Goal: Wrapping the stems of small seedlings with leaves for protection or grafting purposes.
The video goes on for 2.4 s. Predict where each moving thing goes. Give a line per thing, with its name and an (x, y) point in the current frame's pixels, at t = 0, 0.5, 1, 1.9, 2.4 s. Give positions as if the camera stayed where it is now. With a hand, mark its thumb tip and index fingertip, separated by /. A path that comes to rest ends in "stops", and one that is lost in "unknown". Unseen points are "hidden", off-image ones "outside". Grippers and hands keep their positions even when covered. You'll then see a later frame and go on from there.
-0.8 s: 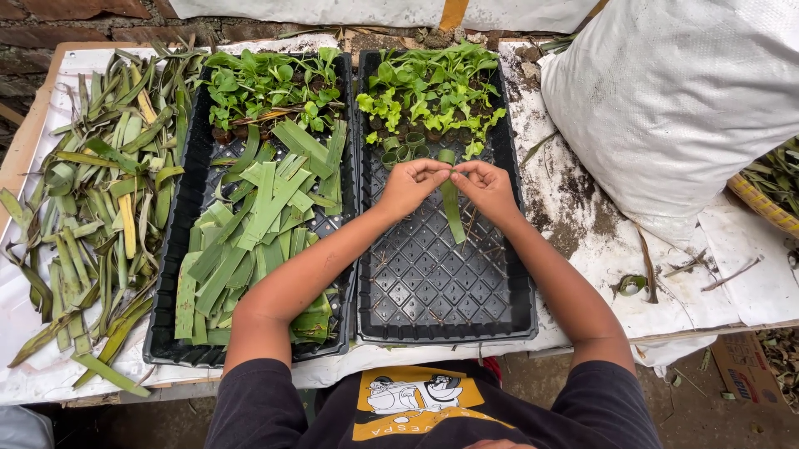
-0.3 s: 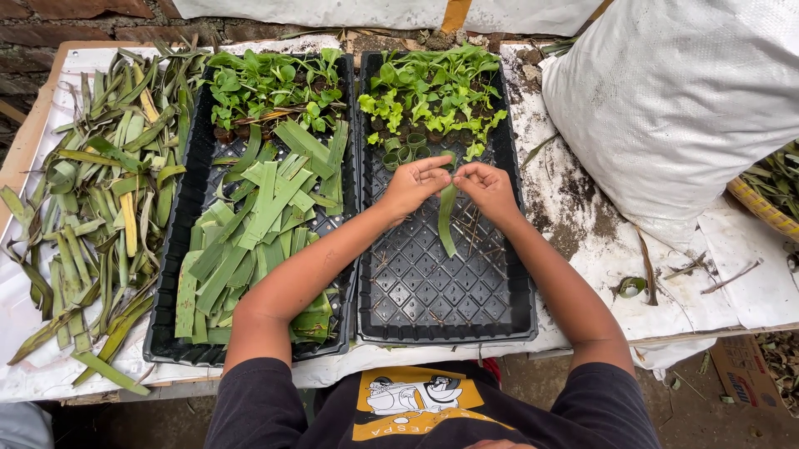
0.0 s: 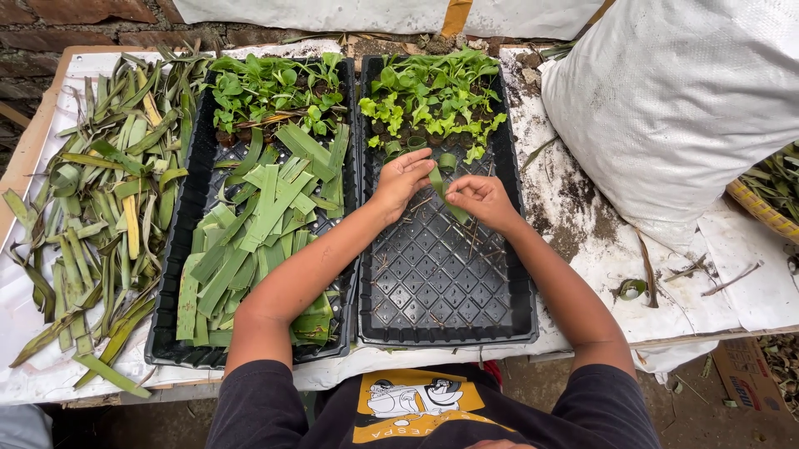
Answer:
long green leaf strip: (444, 196) (444, 206) (422, 220) hidden hidden
left hand: (432, 164)/(428, 151) (405, 153)/(400, 148) (461, 191)/(464, 194) (304, 184)/(294, 180) (300, 143)/(327, 148)
right hand: (447, 196)/(445, 192) (526, 265)/(518, 261) (463, 179)/(461, 175) (460, 182)/(454, 180) (458, 187)/(451, 184)

